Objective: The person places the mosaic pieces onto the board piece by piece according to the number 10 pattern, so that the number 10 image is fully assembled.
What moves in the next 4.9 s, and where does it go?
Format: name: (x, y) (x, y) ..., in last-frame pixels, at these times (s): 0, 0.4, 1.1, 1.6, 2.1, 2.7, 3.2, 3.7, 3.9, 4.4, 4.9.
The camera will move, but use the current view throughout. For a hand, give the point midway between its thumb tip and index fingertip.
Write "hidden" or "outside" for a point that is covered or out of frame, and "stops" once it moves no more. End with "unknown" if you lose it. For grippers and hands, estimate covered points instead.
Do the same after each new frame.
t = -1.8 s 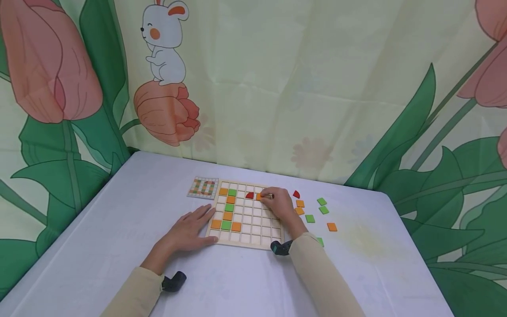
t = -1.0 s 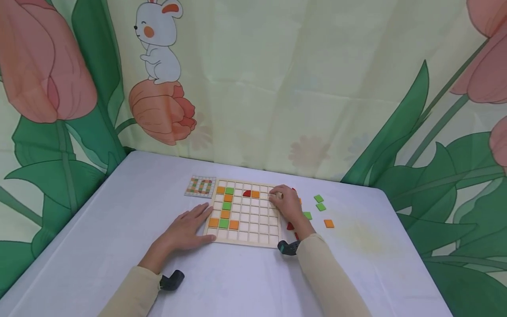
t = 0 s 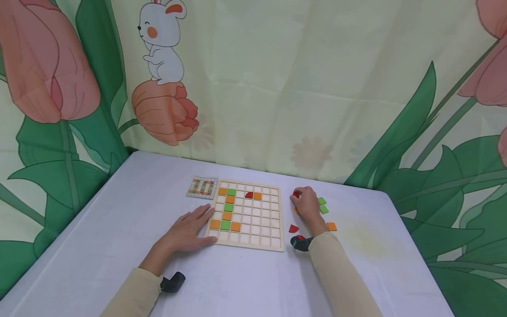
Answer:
red quarter-circle tile: (296, 194) (293, 195) (269, 196) stops
green square tile: (310, 218) (310, 218) (310, 218) (310, 218) hidden hidden (310, 218) (304, 215) (296, 213) (274, 207) (266, 205)
right hand: (296, 194) (291, 196) (270, 197) (269, 198) (280, 198) (301, 207) (312, 218) (306, 216) (298, 214) (277, 210) (269, 207)

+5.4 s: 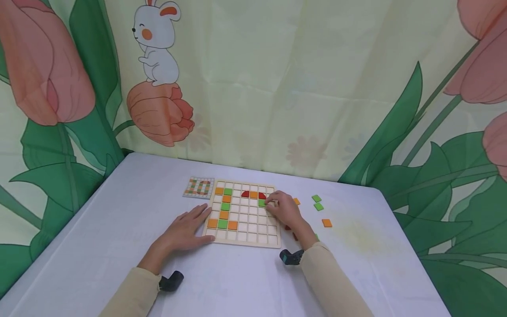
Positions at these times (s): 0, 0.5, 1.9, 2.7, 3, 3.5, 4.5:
green square tile: (317, 237) hidden (310, 233) (278, 214) (265, 207) (251, 202) (245, 201)
right hand: (268, 206) (286, 214) (313, 234) (282, 216) (269, 209) (255, 203) (255, 202)

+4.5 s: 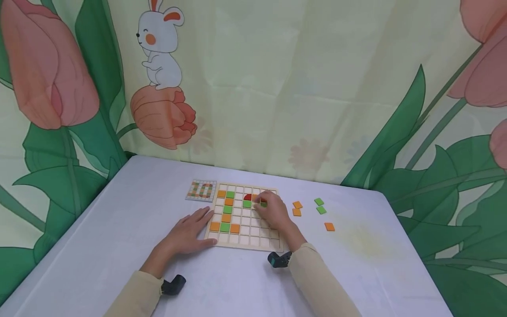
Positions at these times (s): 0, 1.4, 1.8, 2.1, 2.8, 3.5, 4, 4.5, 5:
orange square tile: (297, 212) (297, 212) (293, 213) (284, 213) (266, 214) stops
right hand: (256, 205) (299, 212) (296, 213) (286, 214) (269, 216) (273, 215) (292, 208) (299, 207) (292, 209)

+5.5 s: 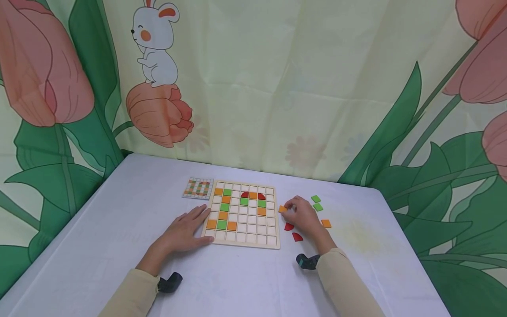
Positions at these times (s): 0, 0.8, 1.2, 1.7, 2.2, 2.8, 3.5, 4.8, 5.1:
orange square tile: (283, 210) (264, 208) (250, 209) (245, 209) stops
right hand: (285, 212) (267, 211) (253, 212) (247, 211) (245, 211) (266, 213) (292, 218) (322, 207) (320, 207)

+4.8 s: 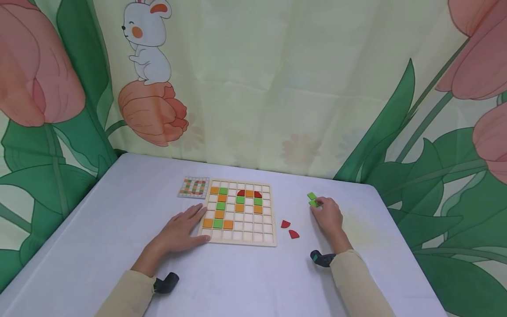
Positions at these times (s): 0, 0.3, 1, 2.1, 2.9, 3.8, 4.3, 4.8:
green square tile: (314, 203) (312, 204) (277, 208) (258, 218) stops
green square tile: (311, 196) (311, 196) (311, 196) (311, 196) (311, 196) (311, 196) (304, 197) (281, 201)
right hand: (318, 204) (316, 204) (280, 211) (266, 218) (307, 204) (316, 198) (309, 199) (286, 202)

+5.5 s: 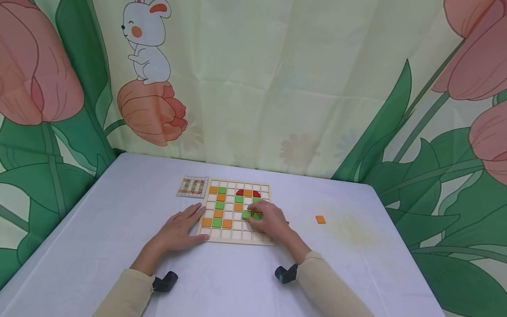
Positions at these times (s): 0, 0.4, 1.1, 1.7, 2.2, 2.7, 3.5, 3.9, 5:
red quarter-circle tile: (284, 223) (284, 223) (284, 223) (284, 223) (284, 222) (276, 221) (239, 223) stops
right hand: (249, 215) (241, 219) (244, 218) (274, 219) (283, 225) (274, 224) (239, 226) (239, 226) (274, 225)

